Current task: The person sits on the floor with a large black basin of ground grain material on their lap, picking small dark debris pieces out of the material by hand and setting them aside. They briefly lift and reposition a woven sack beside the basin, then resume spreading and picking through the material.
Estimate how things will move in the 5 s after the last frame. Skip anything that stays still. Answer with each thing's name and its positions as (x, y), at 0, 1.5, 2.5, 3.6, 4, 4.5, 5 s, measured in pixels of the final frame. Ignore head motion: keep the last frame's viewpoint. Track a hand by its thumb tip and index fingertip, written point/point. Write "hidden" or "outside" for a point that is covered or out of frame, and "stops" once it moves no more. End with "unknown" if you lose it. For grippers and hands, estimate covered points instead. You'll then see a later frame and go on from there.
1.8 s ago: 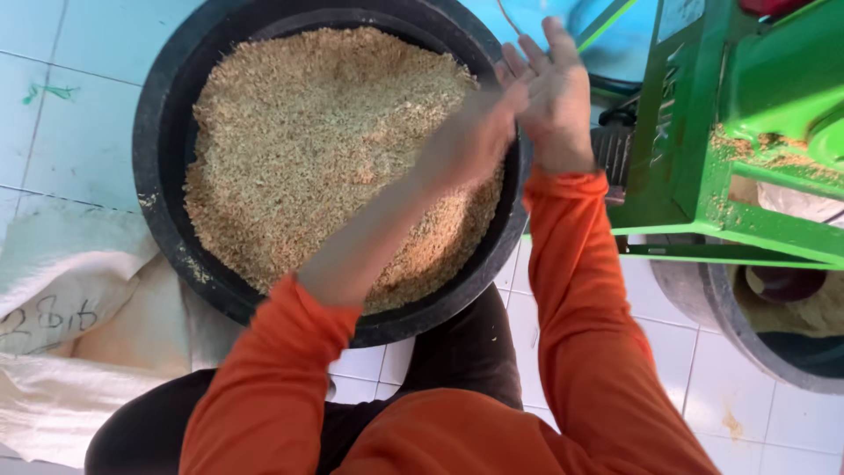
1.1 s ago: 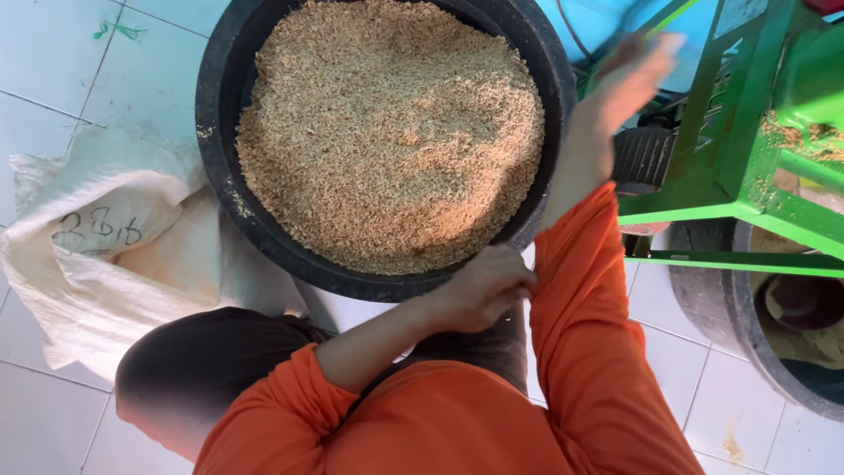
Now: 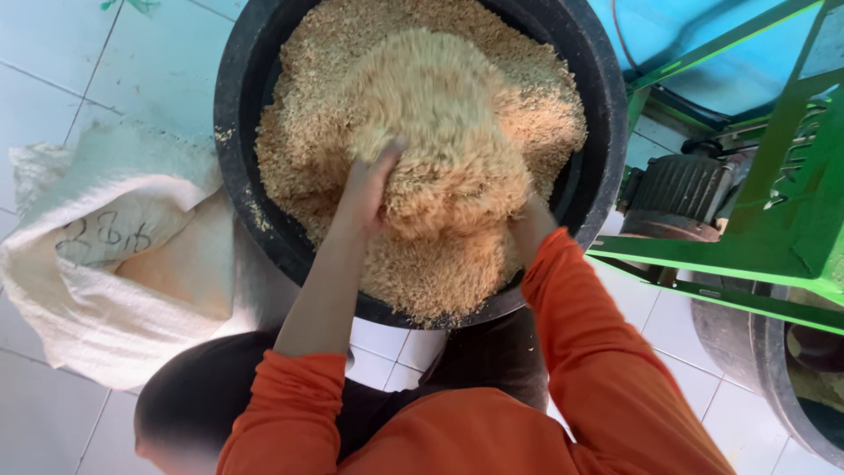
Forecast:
tan ground grain: (425, 152) (412, 151) (412, 151) (412, 151) (412, 151) (416, 139) (414, 138)
left hand: (403, 140)/(379, 144) (326, 274)/(322, 214) (339, 269)/(335, 214) (351, 238)/(338, 189) (353, 239)/(341, 192) (350, 238)/(346, 190) (334, 243)/(331, 202)
right hand: (471, 129)/(460, 146) (425, 360)/(392, 346) (480, 200)/(481, 196) (425, 82)/(428, 77) (487, 68)/(494, 62) (381, 172)/(385, 151) (468, 73)/(451, 79)

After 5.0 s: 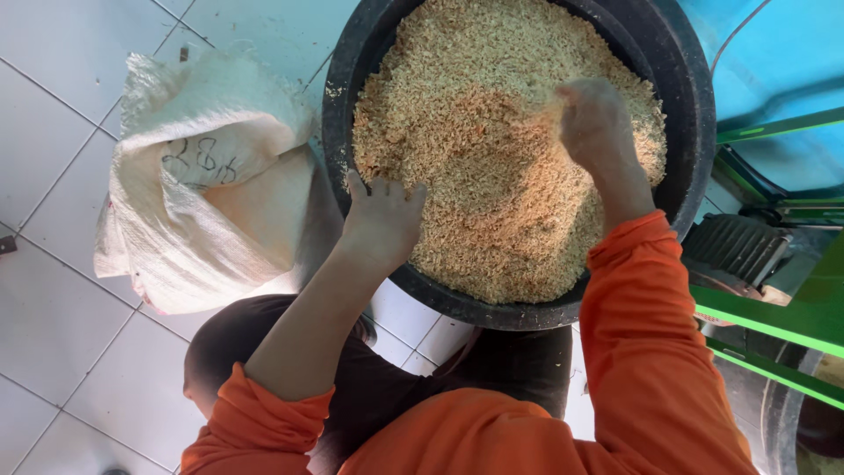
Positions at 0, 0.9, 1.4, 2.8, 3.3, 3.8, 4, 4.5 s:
left hand: (409, 220)/(416, 182) (420, 218)/(429, 180) (423, 238)/(427, 191) (416, 237)/(425, 198) (478, 172)/(479, 159) (484, 139)/(484, 134) (487, 155)/(489, 137) (492, 212)/(492, 197)
right hand: (573, 100)/(553, 101) (471, 142)/(480, 137) (557, 141)/(558, 136) (540, 199)/(542, 198) (575, 161)/(571, 154) (553, 170)/(553, 156) (568, 180)/(560, 167) (549, 207)/(547, 200)

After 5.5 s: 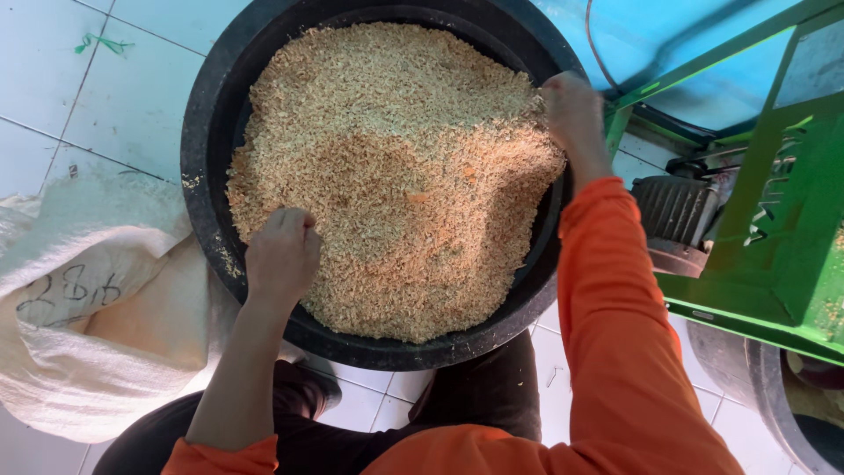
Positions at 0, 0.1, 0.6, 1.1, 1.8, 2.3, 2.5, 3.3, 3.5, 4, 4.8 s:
left hand: (312, 229)/(309, 222) (305, 230)/(303, 221) (250, 231)/(248, 225) stops
right hand: (543, 83)/(540, 91) (580, 74)/(585, 78) (542, 100)/(538, 93) (549, 99)/(544, 97) (542, 103)/(546, 101) (618, 54)/(630, 33) (500, 57)/(501, 49) (469, 47)/(470, 53) (401, 59)/(402, 51) outside (364, 94)/(406, 72)

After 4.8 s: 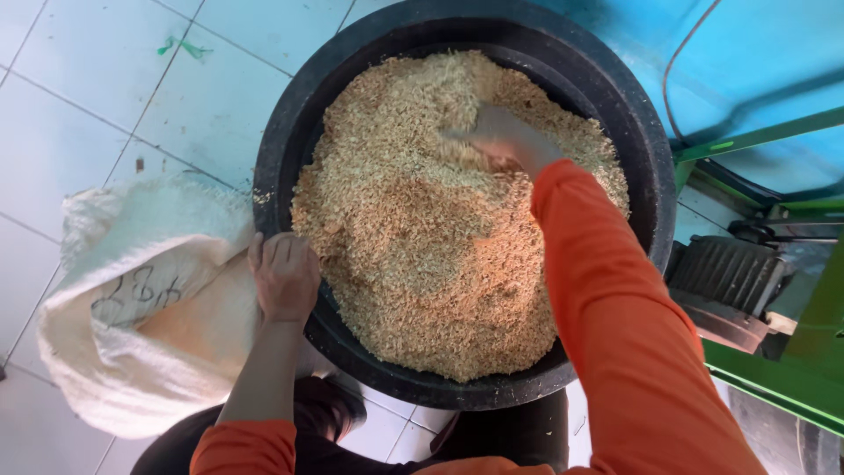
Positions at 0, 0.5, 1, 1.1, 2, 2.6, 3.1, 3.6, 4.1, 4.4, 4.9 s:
right hand: (438, 131)/(476, 110) (493, 250)/(484, 194) (457, 234)/(464, 221) (452, 217)/(457, 200) (576, 122)/(590, 118) (523, 100)/(529, 99) (520, 105)/(529, 105) (518, 137)/(511, 131) (515, 163)/(511, 160) (508, 164)/(506, 163) (461, 207)/(466, 207)

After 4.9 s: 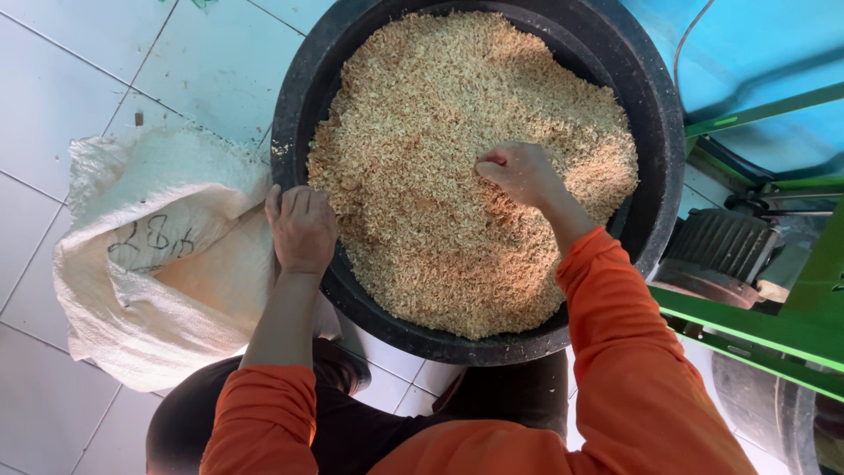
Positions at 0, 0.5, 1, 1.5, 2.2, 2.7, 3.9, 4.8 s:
right hand: (477, 168)/(479, 169) (552, 125)/(557, 129) (462, 148)/(465, 148) (443, 122)/(443, 125) (523, 100)/(524, 105) (531, 81)/(530, 81) (548, 110)/(547, 106) (499, 171)/(500, 158)

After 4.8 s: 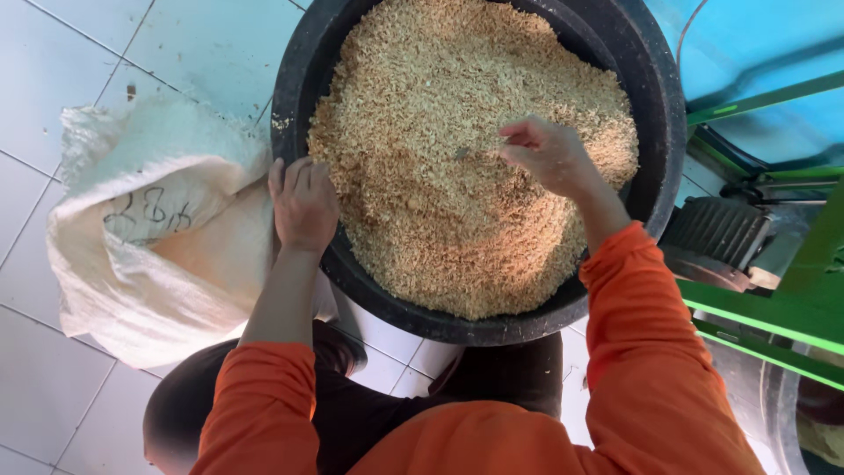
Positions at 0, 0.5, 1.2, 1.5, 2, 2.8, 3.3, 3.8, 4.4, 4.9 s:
right hand: (501, 151)/(503, 139) (550, 96)/(552, 114) (563, 188)/(567, 185) (564, 191)/(568, 189) (584, 190)/(579, 187) (621, 147)/(616, 140) (722, 105)/(717, 100) (592, 82)/(606, 82) (645, 59)/(648, 55) (671, 67)/(667, 64)

